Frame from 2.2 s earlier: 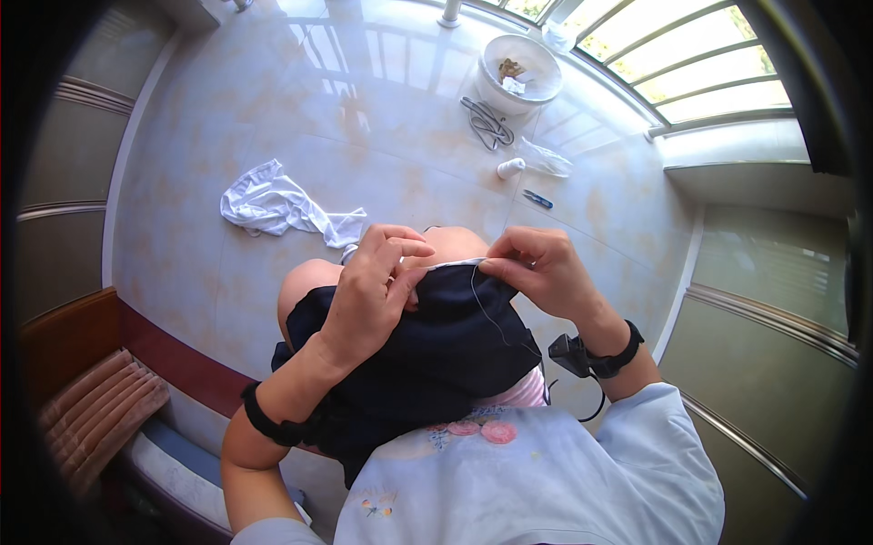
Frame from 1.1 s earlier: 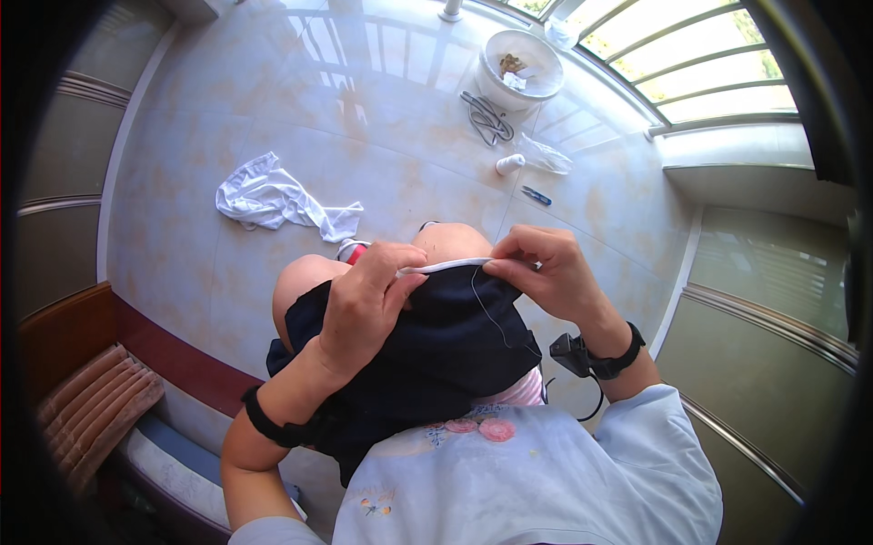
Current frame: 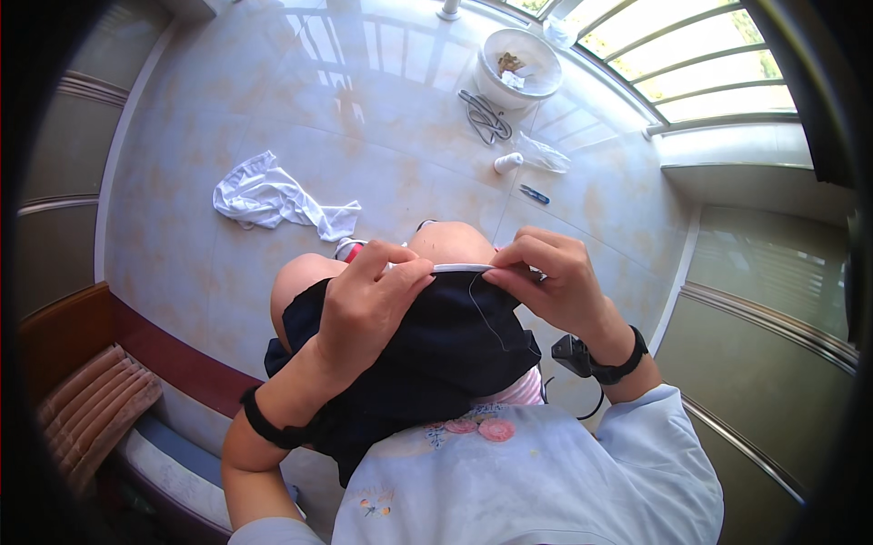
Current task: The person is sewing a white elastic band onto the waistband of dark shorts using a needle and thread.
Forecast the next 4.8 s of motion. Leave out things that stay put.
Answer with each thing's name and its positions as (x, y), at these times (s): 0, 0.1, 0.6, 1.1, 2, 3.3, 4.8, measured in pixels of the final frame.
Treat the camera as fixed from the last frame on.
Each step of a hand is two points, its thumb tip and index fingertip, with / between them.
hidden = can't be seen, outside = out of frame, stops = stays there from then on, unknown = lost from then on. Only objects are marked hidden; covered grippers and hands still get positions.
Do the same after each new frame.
dark navy shorts: (423, 357) (422, 357) (429, 360) (431, 363) (427, 353) (411, 369) (419, 408)
white elastic band: (453, 267) (455, 266) (469, 260) (469, 259) (450, 267) (450, 304) (435, 328)
needle with white thread: (472, 287) (470, 288) (472, 284) (474, 284) (473, 285) (497, 290) (450, 352)
left hand: (422, 277)/(422, 264) (421, 278)/(425, 266) (445, 267)/(449, 254) (439, 268)/(444, 260) (415, 269)/(415, 264) (421, 285)/(439, 278) (450, 350)/(443, 304)
right hand: (490, 276)/(505, 268) (489, 275)/(504, 268) (486, 262)/(493, 263) (485, 260)/(487, 264) (490, 270)/(498, 269) (485, 332)/(478, 331) (480, 324)/(475, 318)

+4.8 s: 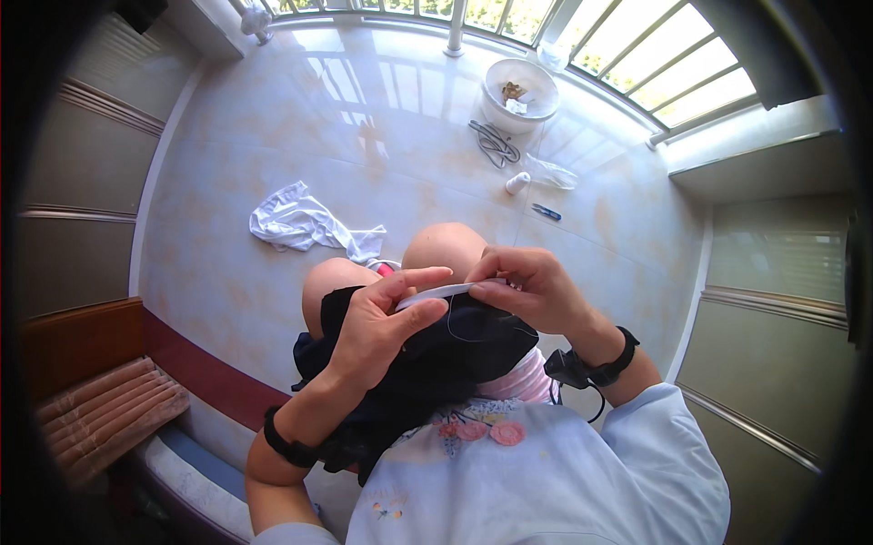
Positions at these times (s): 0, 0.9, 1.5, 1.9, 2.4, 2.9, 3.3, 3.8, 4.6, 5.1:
dark navy shorts: (423, 365) (443, 327) (441, 333) (435, 366) (444, 328) (437, 344) (440, 327) (439, 307) (437, 321) (443, 322)
white elastic band: (436, 293) (459, 354) (451, 366) (461, 321) (477, 359) (451, 296) (454, 274) (470, 271) (458, 272) (455, 282)
needle with white thread: (450, 316) (534, 308) (526, 316) (466, 334) (515, 356) (466, 310) (469, 291) (474, 287) stops
left hand: (446, 305)/(444, 275) (427, 353)/(441, 357) (436, 372)/(446, 371) (446, 328)/(448, 307) (441, 365)/(464, 349) (421, 303)/(424, 296) (423, 289)/(432, 273) (445, 274)/(435, 267) (441, 278)/(436, 268) (436, 291)/(443, 279)
right hand: (474, 290)/(471, 286) (515, 333)/(500, 341) (509, 347)/(494, 351) (495, 313)/(494, 309) (481, 359)/(491, 332) (499, 293)/(496, 293) (505, 270)/(485, 269) (498, 262)/(517, 246) (471, 272)/(476, 261) (474, 286)/(479, 274)

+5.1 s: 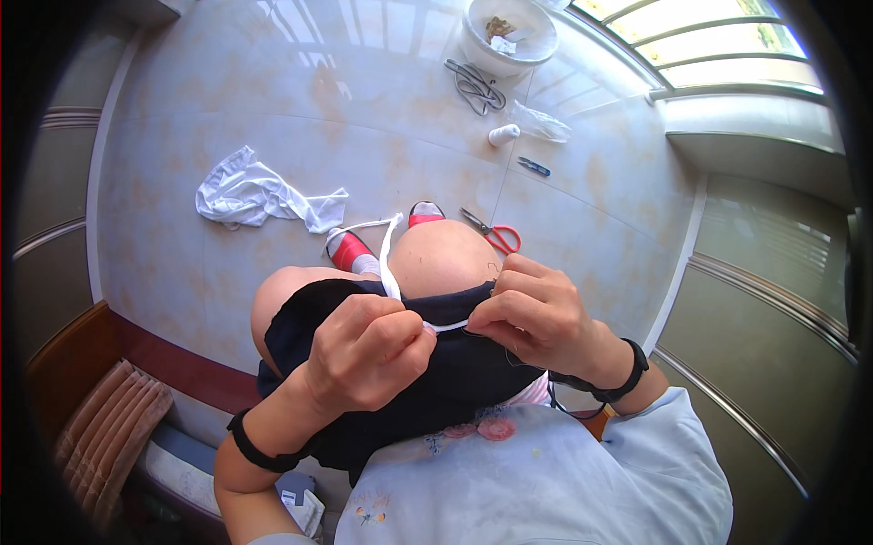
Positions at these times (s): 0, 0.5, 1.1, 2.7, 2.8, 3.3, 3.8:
white elastic band: (445, 327) (452, 324) (453, 324) (454, 314) (454, 314) (454, 312) (466, 312)
left hand: (420, 334)/(430, 330) (436, 328)/(430, 320) (429, 330)/(426, 321) (433, 318)/(417, 308) (433, 316)/(414, 306) (427, 309)/(420, 318) (429, 315)/(429, 312)
right hand: (470, 325)/(478, 319) (474, 322)/(479, 314) (478, 318)/(482, 312) (475, 312)/(485, 305) (475, 310)/(486, 304) (478, 307)/(487, 297) (491, 319)/(494, 300)

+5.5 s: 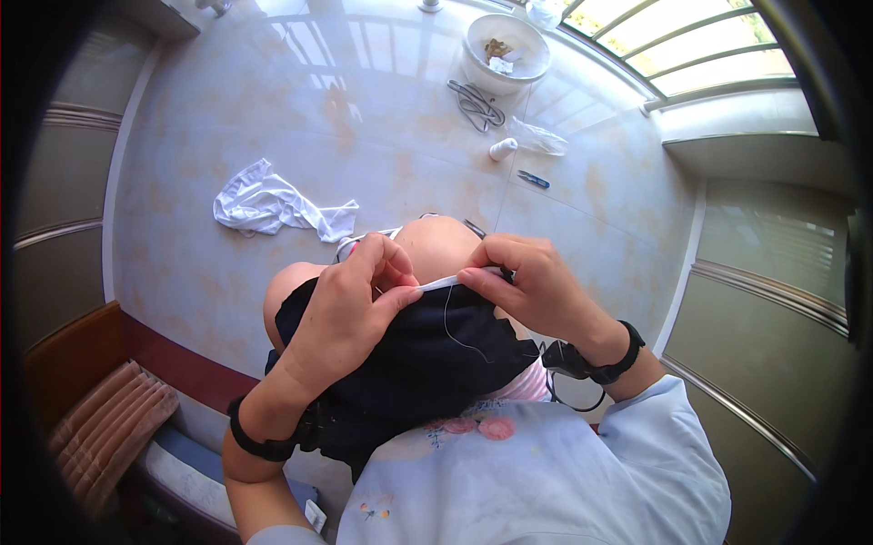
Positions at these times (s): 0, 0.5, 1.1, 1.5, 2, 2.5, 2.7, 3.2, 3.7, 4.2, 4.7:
dark navy shorts: (416, 360) (420, 351) (426, 361) (433, 366) (436, 368) (426, 359) (427, 355) (428, 351) (408, 365) (415, 363) (417, 366)
white elastic band: (436, 283) (439, 277) (437, 277) (440, 284) (444, 283) (448, 286) (455, 290) (450, 291) (446, 318) (454, 312) (442, 325)
needle with white thread: (447, 308) (458, 300) (465, 313) (467, 318) (463, 312) (459, 314) (458, 316) (458, 317) (459, 326) (460, 335) (450, 330)
left hand: (413, 285)/(398, 272) (424, 287)/(418, 283) (423, 300)/(423, 292) (422, 305)/(426, 307) (432, 301)/(433, 292) (444, 294)/(417, 275) (448, 297)/(423, 276) (446, 295)/(425, 273) (426, 304)/(434, 291) (433, 306)/(441, 289) (422, 318)/(426, 310)
right hand: (465, 278)/(476, 273) (472, 275)/(471, 269) (462, 286)/(465, 276) (469, 294)/(470, 283) (468, 292)/(471, 287) (474, 296)/(492, 277) (474, 309)/(489, 280) (474, 312)/(488, 297) (463, 341)/(478, 332) (491, 319)/(483, 317) (493, 352)/(482, 339)

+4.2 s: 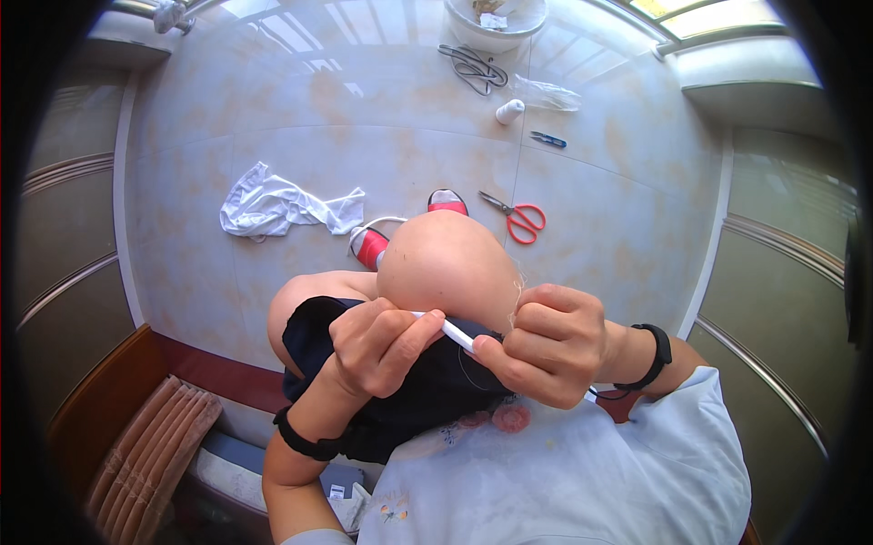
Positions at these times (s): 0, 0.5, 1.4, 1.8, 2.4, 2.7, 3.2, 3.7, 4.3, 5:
dark navy shorts: (416, 395) (414, 404) (415, 400) (413, 406) (403, 405) (403, 406) (410, 407) (405, 412) (410, 411) (413, 408)
white elastic band: (456, 334) (440, 355) (437, 304) (408, 326) (411, 317) (411, 318) (404, 320) (404, 320) (413, 328) (420, 330)
needle with white thread: (462, 362) (452, 356) (436, 344) (418, 344) (407, 344) (408, 344) (410, 341) (416, 337) (423, 344) (430, 341)
left hand: (436, 322)/(438, 310) (421, 343)/(419, 343) (413, 322)/(424, 317) (397, 327)/(412, 320) (391, 329)/(406, 322) (391, 331)/(406, 323) (396, 335)/(396, 330) (385, 333)/(400, 325) (401, 342)/(407, 337) (410, 344)/(419, 337)
right hand: (498, 339)/(486, 343) (498, 385)/(485, 371) (523, 312)/(500, 246) (436, 318)/(419, 320) (442, 331)/(419, 334) (442, 330)/(419, 333) (432, 328)/(415, 329) (431, 323)/(414, 325) (435, 329)/(421, 335) (442, 326)/(431, 336)

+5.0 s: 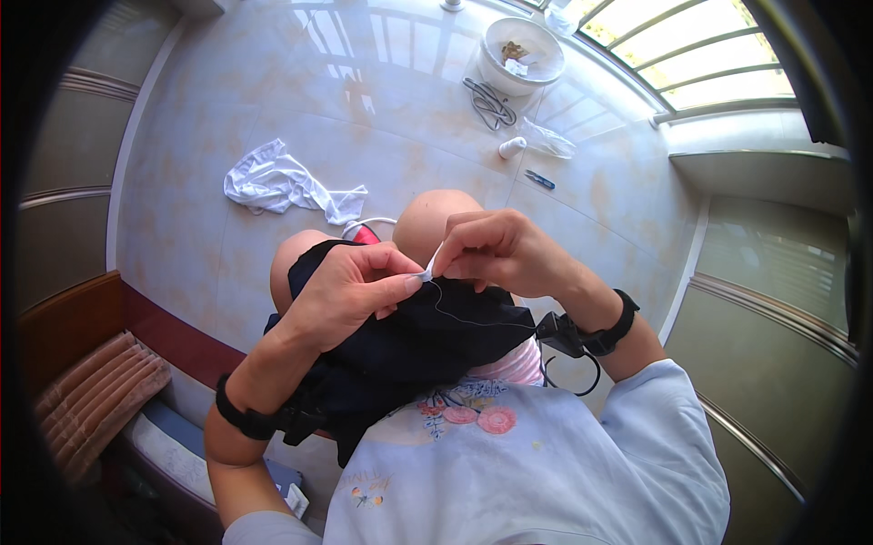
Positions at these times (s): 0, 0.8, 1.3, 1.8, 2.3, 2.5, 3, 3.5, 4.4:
dark navy shorts: (406, 343) (411, 344) (451, 352) (440, 363) (419, 385) (413, 405) (424, 347) (420, 344) (413, 338)
white elastic band: (428, 270) (434, 267) (413, 302) (412, 294) (440, 288) (452, 286) (437, 237) (438, 243) (439, 254)
needle with white thread: (435, 281) (439, 280) (467, 328) (465, 325) (714, 364) (758, 368) (811, 369) (775, 411) (477, 283)
left hand: (418, 279)/(423, 280) (423, 278)/(430, 280) (427, 335)/(446, 326) (433, 334)/(439, 328) (437, 303)/(441, 304) (438, 276)/(442, 279) (417, 249)/(421, 251) unknown
right hand: (447, 270)/(437, 276) (450, 268)/(445, 274) (481, 311)/(471, 295) (492, 312)/(487, 314) (447, 320)/(457, 316) (455, 356)/(467, 359) (821, 399)/(815, 404) (782, 425)/(781, 417) (462, 250)/(465, 254)

